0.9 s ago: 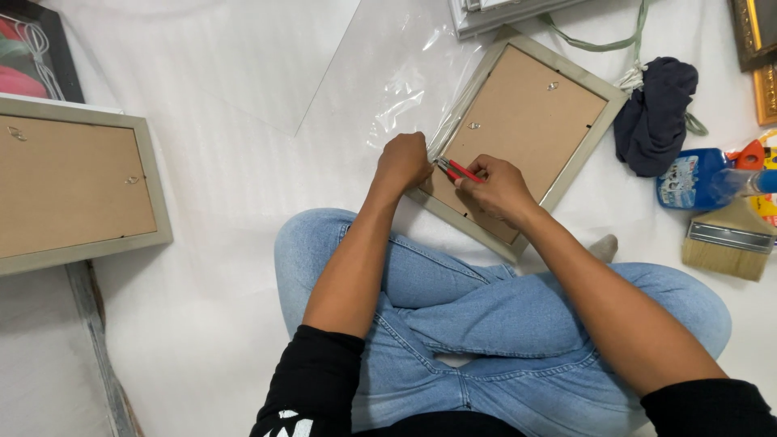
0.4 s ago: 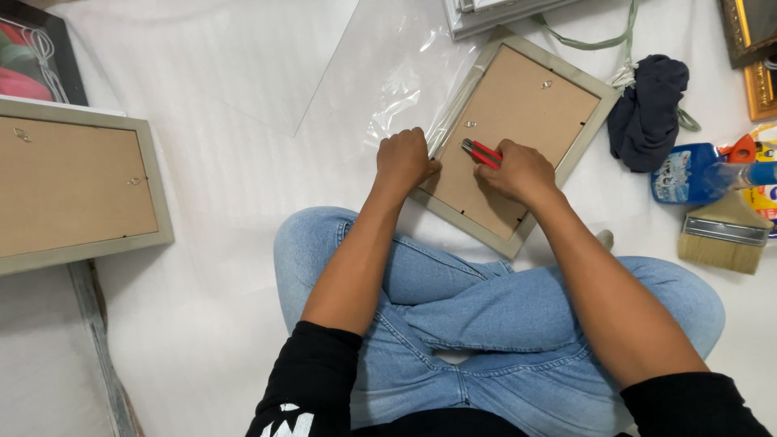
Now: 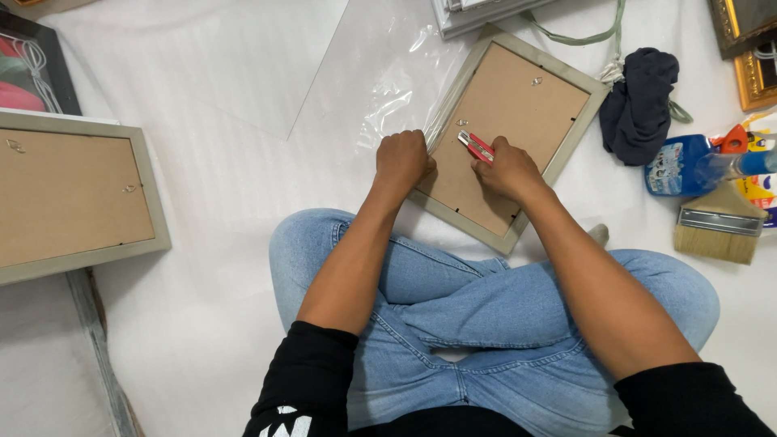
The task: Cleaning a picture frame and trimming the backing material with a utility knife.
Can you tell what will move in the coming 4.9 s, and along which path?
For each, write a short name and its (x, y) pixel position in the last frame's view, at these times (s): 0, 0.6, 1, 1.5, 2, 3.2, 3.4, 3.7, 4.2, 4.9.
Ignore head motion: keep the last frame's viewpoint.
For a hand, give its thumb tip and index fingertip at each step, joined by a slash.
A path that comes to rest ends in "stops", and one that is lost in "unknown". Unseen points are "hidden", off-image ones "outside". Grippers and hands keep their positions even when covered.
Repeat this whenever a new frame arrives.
beige picture frame with brown backing: (501, 137) (506, 137) (507, 119) (507, 123) (508, 123) (507, 133) (500, 126) (499, 131) (495, 126) (505, 78)
red utility knife: (480, 148) (488, 150) (489, 175) (484, 181) (483, 181) (593, 96) (603, 77) (587, 76) (598, 69) (629, 99)
left hand: (425, 163)/(415, 150) (433, 164)/(414, 130) (450, 210)/(458, 173) (451, 209)/(462, 176) (450, 205)/(463, 178) (468, 193)/(435, 166) (446, 183)/(403, 177) (437, 182)/(407, 180) (417, 157)/(373, 152) (414, 50)/(377, 27)
right hand: (480, 166)/(494, 157) (492, 165)/(497, 153) (489, 176)/(501, 170) (483, 183)/(491, 178) (487, 183)/(491, 178) (585, 117)/(586, 110) (604, 102)/(597, 88) (581, 96)/(584, 61) (596, 94)/(592, 83) (619, 123)/(617, 122)

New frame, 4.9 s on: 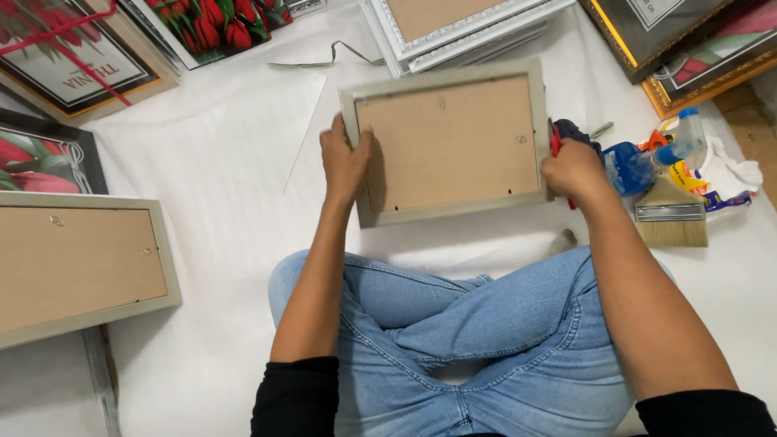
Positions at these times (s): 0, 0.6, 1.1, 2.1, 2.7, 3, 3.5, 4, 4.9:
beige picture frame with brown backing: (447, 143) (448, 164) (451, 173) (447, 178) (447, 180) (445, 177) (448, 175) (453, 182) (454, 190)
red utility knife: (556, 148) (545, 176) (540, 182) (413, 207) (407, 215) (424, 205) (515, 201) (519, 206) (518, 222)
left hand: (367, 131)/(342, 118) (387, 160)/(355, 141) (380, 170)/(359, 142) (396, 242)/(392, 213) (398, 243)/(394, 213) (398, 240)/(397, 219) (396, 234)/(398, 216) (503, 245)/(497, 222) (505, 249)/(500, 231)
right hand: (551, 167)/(554, 168) (534, 196)/(540, 190) (533, 197)/(545, 191) (415, 211)/(415, 202) (409, 217)/(411, 209) (427, 207)/(426, 195) (516, 204)/(517, 196) (524, 207)/(523, 201) (517, 231)/(519, 221)

